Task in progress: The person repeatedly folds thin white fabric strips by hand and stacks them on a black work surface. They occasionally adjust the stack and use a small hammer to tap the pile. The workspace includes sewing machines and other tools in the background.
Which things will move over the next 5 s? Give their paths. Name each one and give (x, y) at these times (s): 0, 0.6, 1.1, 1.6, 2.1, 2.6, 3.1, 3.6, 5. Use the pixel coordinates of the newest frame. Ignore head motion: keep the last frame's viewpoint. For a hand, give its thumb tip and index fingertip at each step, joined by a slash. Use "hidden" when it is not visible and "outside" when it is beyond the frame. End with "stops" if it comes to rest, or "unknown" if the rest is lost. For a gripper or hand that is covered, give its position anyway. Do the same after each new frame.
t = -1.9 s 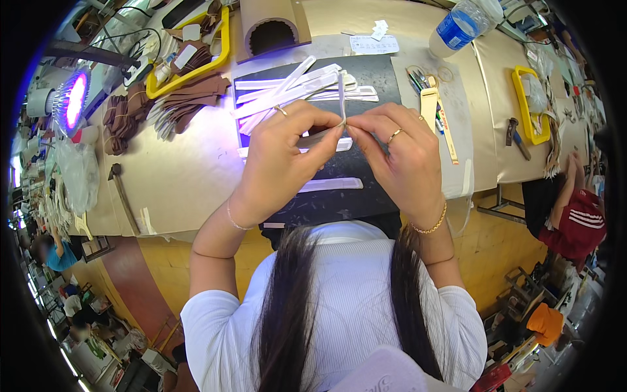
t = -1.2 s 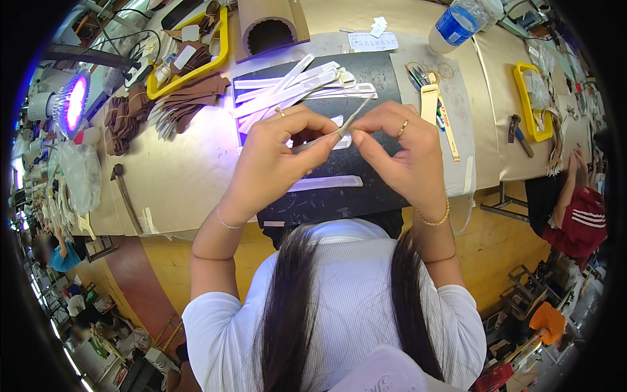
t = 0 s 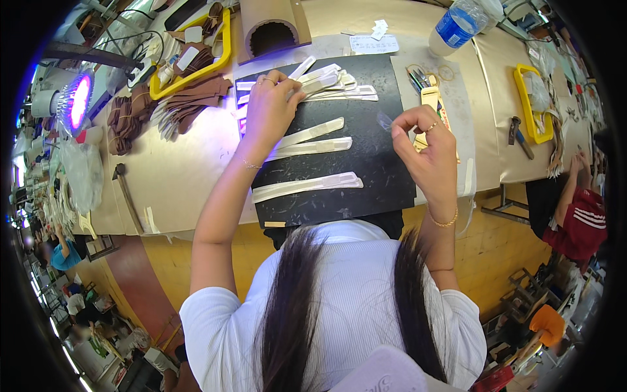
white fabric strip: (289, 91) (311, 142) (315, 142) (314, 141) (297, 139) stops
white fabric strip: (287, 83) (287, 83) (287, 83) (287, 83) (287, 83) (283, 81) (316, 112) (321, 112) (311, 117)
clear tape pieces: (386, 122) hidden hidden hidden (397, 108) (382, 105) hidden hidden (360, 96)
left hand: (302, 95)/(296, 86) (327, 114)/(326, 108) (329, 113)/(328, 107) (326, 117)/(325, 111) (305, 131)/(303, 125) (294, 80)/(288, 76) (325, 102)/(324, 99) (330, 102)/(325, 100) (319, 115)/(319, 112)
right hand: (395, 131)/(400, 128) (341, 114)/(347, 109) (344, 116)/(346, 109) (350, 113)/(354, 110) (398, 109)/(402, 109) (383, 109)/(388, 109) (339, 101)/(342, 97) (338, 103)/(340, 96) (361, 102)/(367, 102)

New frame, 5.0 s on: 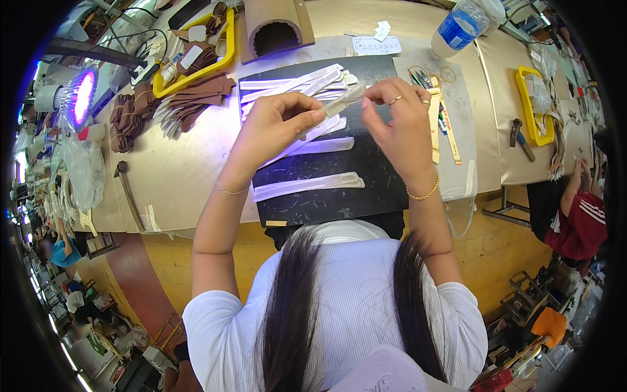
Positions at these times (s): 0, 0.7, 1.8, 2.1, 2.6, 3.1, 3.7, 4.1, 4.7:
white fabric strip: (313, 118) (300, 139) hidden hidden hidden hidden hidden hidden hidden
white fabric strip: hidden (299, 94) (323, 122) (326, 119) (322, 126) (323, 123) (309, 131) (297, 143) hidden
white fabric strip: hidden hidden hidden hidden hidden hidden hidden (288, 91) (307, 90)
clear tape pieces: (362, 97) (381, 104) hidden hidden hidden hidden (394, 97) (395, 103) (383, 95)
left hand: (321, 115)/(322, 112) (310, 96)/(304, 84) (332, 114)/(333, 112) (335, 113)/(335, 109) (332, 112)/(336, 112) (333, 111)/(335, 111) (314, 129)/(314, 127) (297, 96)/(291, 85) (320, 83)/(315, 79)
right hand: (363, 103)/(369, 103) (382, 107)/(389, 107) (343, 116)/(350, 115) (345, 111)/(349, 111) (350, 116)/(355, 112) (343, 118)/(351, 111) (394, 99)/(398, 100) (395, 105)/(401, 106) (383, 97)/(389, 98)

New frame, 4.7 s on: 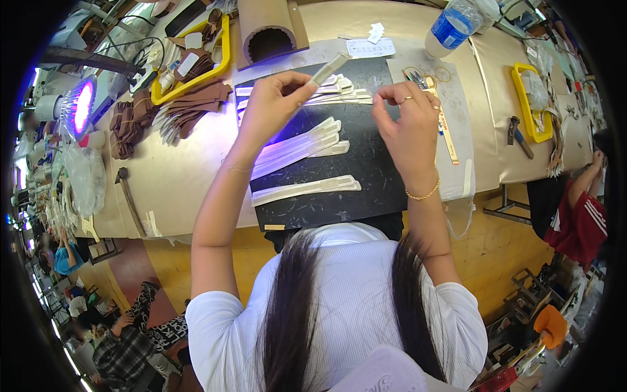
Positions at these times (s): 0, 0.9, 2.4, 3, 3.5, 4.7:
white fabric strip: (302, 95) (323, 118) (306, 179) stops
white fabric strip: hidden hidden (289, 89) (318, 116) (323, 117) (299, 143)
clear tape pieces: (376, 98) hidden (392, 115) hidden hidden (459, 204)
left hand: (315, 87)/(310, 83) (331, 118)/(329, 112) (303, 89)/(300, 78) (329, 105)/(327, 87) (329, 112)/(319, 97) (297, 129)/(297, 122)
right hand: (377, 100)/(382, 100) (341, 113)/(345, 112) (396, 123)/(401, 123) (341, 107)/(346, 105) (342, 112)/(343, 111) (466, 204)/(468, 207)

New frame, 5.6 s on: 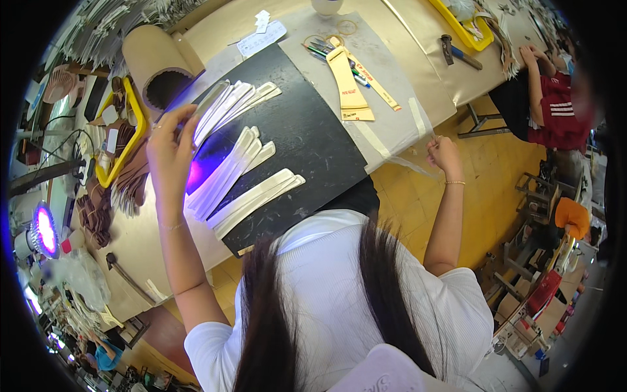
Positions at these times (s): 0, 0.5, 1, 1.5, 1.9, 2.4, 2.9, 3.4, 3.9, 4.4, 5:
white fabric strip: (193, 120) (238, 142) (233, 150) (229, 152) (236, 167) (230, 171) (231, 168) (232, 166) (232, 164) (233, 194) (249, 198)
left hand: (194, 121)/(193, 111) (252, 136)/(238, 95) (247, 146)/(233, 109) (251, 160)/(260, 119) (246, 166)/(223, 116) (248, 165)/(229, 114) (241, 167)/(230, 110) (241, 163)/(236, 109) (246, 162)/(227, 105) (236, 188)/(226, 147) (261, 191)/(261, 183)
right hand: (421, 142)/(430, 150) (294, 129)/(290, 119) (262, 134)/(266, 127) (267, 140)/(267, 129) (268, 154)/(271, 146) (257, 154)/(260, 150) (254, 148)/(262, 144) (254, 146)/(256, 142) (257, 153)/(257, 149) (316, 113)/(318, 112) (316, 112)/(319, 110)

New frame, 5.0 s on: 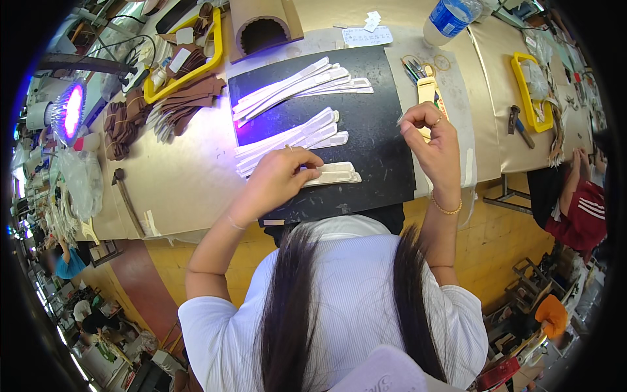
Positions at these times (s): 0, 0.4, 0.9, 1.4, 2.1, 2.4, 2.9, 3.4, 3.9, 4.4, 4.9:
white fabric strip: hidden hidden (287, 84) (316, 97) (321, 109) (317, 111) (296, 135) (290, 135) (290, 135) hidden hidden
white fabric strip: hidden hidden hidden hidden hidden hidden hidden (289, 85) (282, 77) (291, 94) (302, 95)
clear tape pieces: (402, 121) (387, 122) (381, 107) (377, 105) (371, 103) (368, 102) (451, 187) hidden hidden hidden hidden
left hand: (315, 172)/(318, 164) (298, 96)/(291, 88) (295, 81)/(287, 76) (329, 91)/(325, 88) (334, 100)/(333, 93) (324, 109)/(322, 104) (298, 136)/(294, 131) (296, 83)/(288, 73) (298, 77)/(292, 70) (315, 95)/(307, 61) (324, 97)/(322, 59)
right hand: (402, 124)/(404, 124) (390, 122)/(393, 121) (382, 108)/(386, 107) (351, 94)/(358, 92) (347, 96)/(350, 94) (372, 104)/(376, 103) (456, 190)/(462, 193) (457, 194)/(467, 197) (425, 119)/(429, 113) (329, 90)/(330, 83) (337, 91)/(339, 87)

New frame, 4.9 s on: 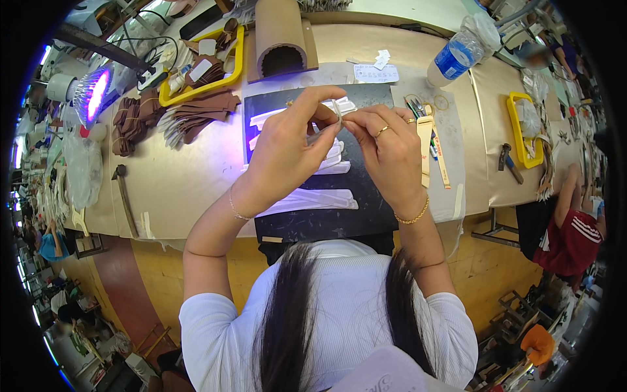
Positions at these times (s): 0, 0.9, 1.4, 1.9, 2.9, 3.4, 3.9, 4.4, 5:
white fabric strip: (331, 127) (305, 170) (307, 194) (307, 194) (307, 194) (307, 194) (307, 194) (307, 194) hidden
white fabric strip: hidden hidden hidden (302, 112) (335, 137) (337, 136) (322, 145) (301, 167) (302, 194)
left hand: (336, 128)/(340, 94) (309, 171)/(312, 165) (313, 183)/(313, 178) (321, 117)/(318, 109) (345, 126)/(342, 125) (345, 126)/(342, 125) (329, 137)/(329, 138) (308, 164)/(306, 166) (309, 168)/(302, 162)
right hand: (348, 124)/(350, 121) (405, 125)/(407, 125) (401, 129)/(403, 130) (406, 130)/(409, 132) (355, 127)/(358, 122) (355, 124)/(358, 121) (386, 129)/(388, 128) (411, 140)/(410, 138) (406, 141)/(406, 139)

